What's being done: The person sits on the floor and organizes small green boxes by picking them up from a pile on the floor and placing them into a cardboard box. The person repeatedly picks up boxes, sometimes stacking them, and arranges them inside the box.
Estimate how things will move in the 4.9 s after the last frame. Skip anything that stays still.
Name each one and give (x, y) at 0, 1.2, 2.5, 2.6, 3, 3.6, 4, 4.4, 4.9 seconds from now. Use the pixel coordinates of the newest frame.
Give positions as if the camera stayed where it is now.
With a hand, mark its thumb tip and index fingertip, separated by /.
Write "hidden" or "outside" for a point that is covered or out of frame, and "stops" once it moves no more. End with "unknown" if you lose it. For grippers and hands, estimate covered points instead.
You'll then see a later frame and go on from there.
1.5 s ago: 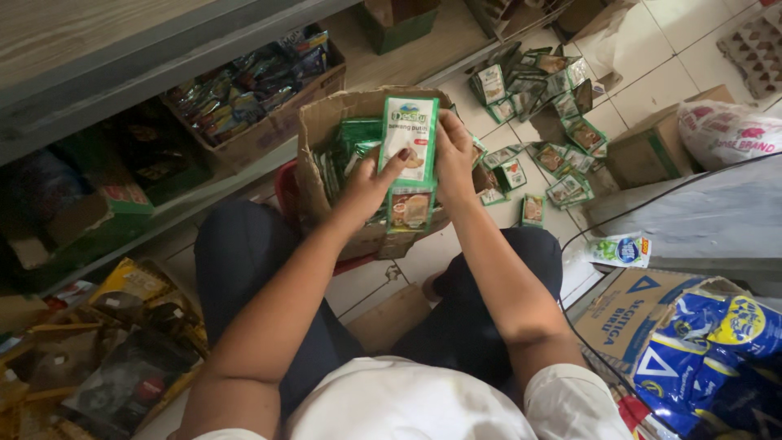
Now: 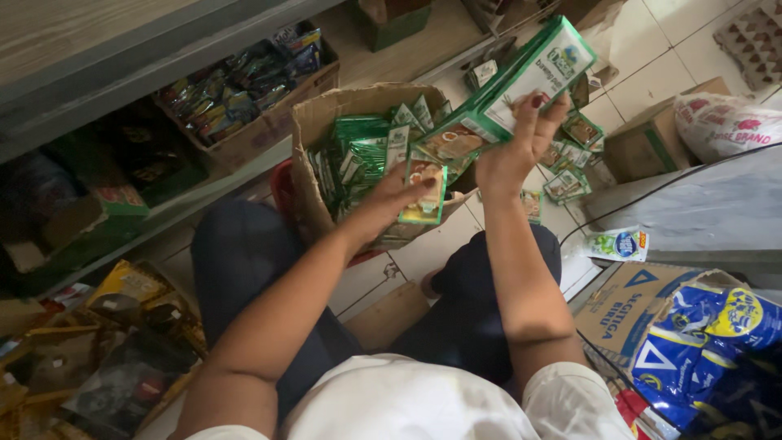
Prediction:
stack of green seasoning sachets: (519, 92) (479, 106) (327, 138) (328, 135) hidden hidden hidden hidden hidden
folded strip of green seasoning sachets: (409, 128) (409, 128) (409, 128) (409, 128) (406, 147) (390, 137) (392, 143) (391, 136) (417, 153)
left hand: (422, 175)/(429, 165) (397, 162)/(398, 146) (302, 134)/(303, 116) (303, 134)/(305, 117) (316, 144)/(320, 127) (365, 160)/(351, 137) (380, 168)/(364, 148) (358, 149)/(347, 132) (402, 181)/(396, 160)
right hand: (527, 102)/(544, 86) (494, 116)/(481, 99) (324, 146)/(329, 112) (326, 151)/(325, 113) (414, 133)/(404, 101) (409, 130)/(404, 112) (413, 131)/(410, 120) (438, 120)/(431, 112) (436, 124)/(425, 117)

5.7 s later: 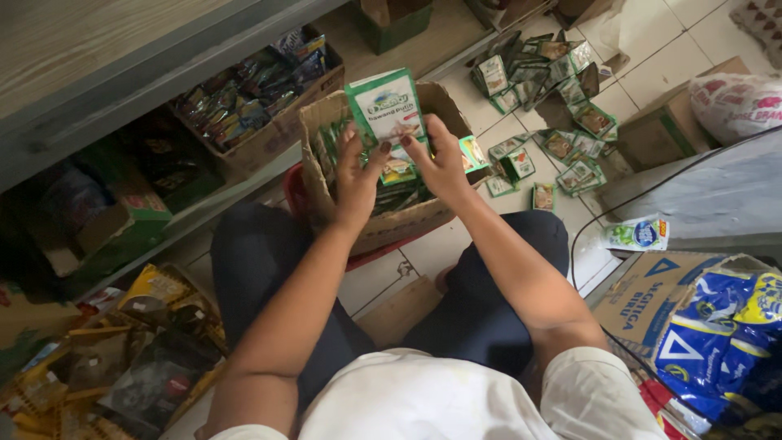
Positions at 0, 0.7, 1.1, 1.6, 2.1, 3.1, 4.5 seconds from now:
folded strip of green seasoning sachets: (389, 116) (404, 108) (376, 129) (386, 138) (422, 127) (383, 140) (488, 112)
left hand: (380, 147)/(378, 130) (391, 145)/(393, 133) (363, 136)/(371, 125) (369, 137)/(370, 127) (406, 163)/(396, 115) (345, 132)/(373, 118) (398, 155)/(391, 145)
right hand: (406, 136)/(408, 127) (420, 129)/(418, 124) (391, 154)/(414, 101) (388, 160)/(395, 123) (425, 140)/(429, 118) (421, 160)/(388, 140) (475, 139)/(502, 105)

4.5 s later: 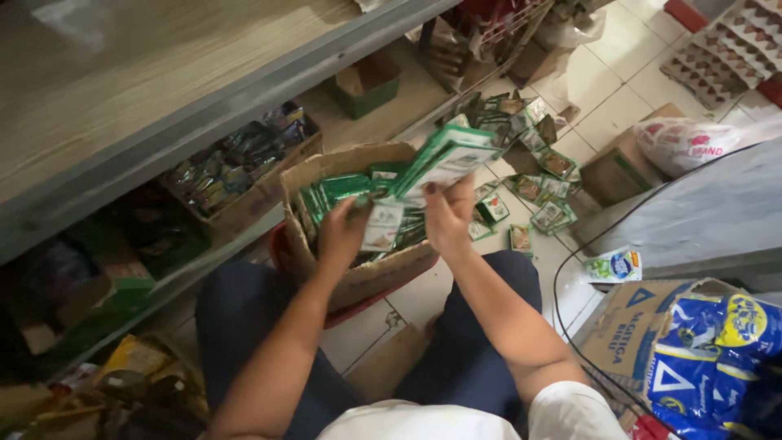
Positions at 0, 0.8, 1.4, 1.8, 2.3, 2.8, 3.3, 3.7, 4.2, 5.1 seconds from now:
folded strip of green seasoning sachets: (440, 165) (422, 199) (362, 199) (429, 155) (379, 188) (343, 202) (331, 201) (314, 208) (303, 195) (301, 218)
left hand: (369, 209)/(362, 201) (368, 202)/(375, 201) (323, 190)/(348, 176) (380, 206)/(367, 192) (340, 198)/(332, 188) (319, 205)/(283, 172) (296, 227)/(287, 207) (291, 240)/(286, 209) (293, 240)/(286, 212) (299, 238)/(287, 209)
right hand: (432, 189)/(452, 157) (418, 218)/(434, 186) (361, 213)/(380, 170) (440, 172)/(446, 149) (387, 190)/(382, 175) (357, 190)/(339, 192) (337, 191)/(329, 193) (316, 204)/(323, 200) (300, 210)/(320, 171) (303, 243)/(288, 208)

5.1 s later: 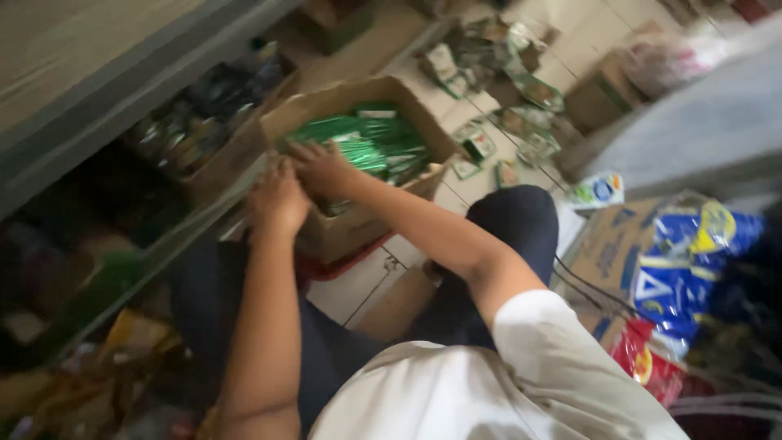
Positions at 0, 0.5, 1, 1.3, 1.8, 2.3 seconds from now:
folded strip of green seasoning sachets: (299, 165) (290, 158) (281, 151) stops
small bundle of green and orange sachets: (507, 175) (507, 175) (507, 175) (507, 175) (477, 185) (451, 218)
left hand: (299, 187)/(283, 157) (389, 166)/(387, 132) (481, 219)/(492, 199) (471, 219)/(476, 201) (458, 216)/(446, 201) (442, 243)/(427, 223)
right hand: (302, 192)/(283, 156) (402, 165)/(391, 123) (519, 177)/(527, 165) (481, 205)/(509, 184) (474, 217)/(470, 184) (415, 196)/(428, 177)

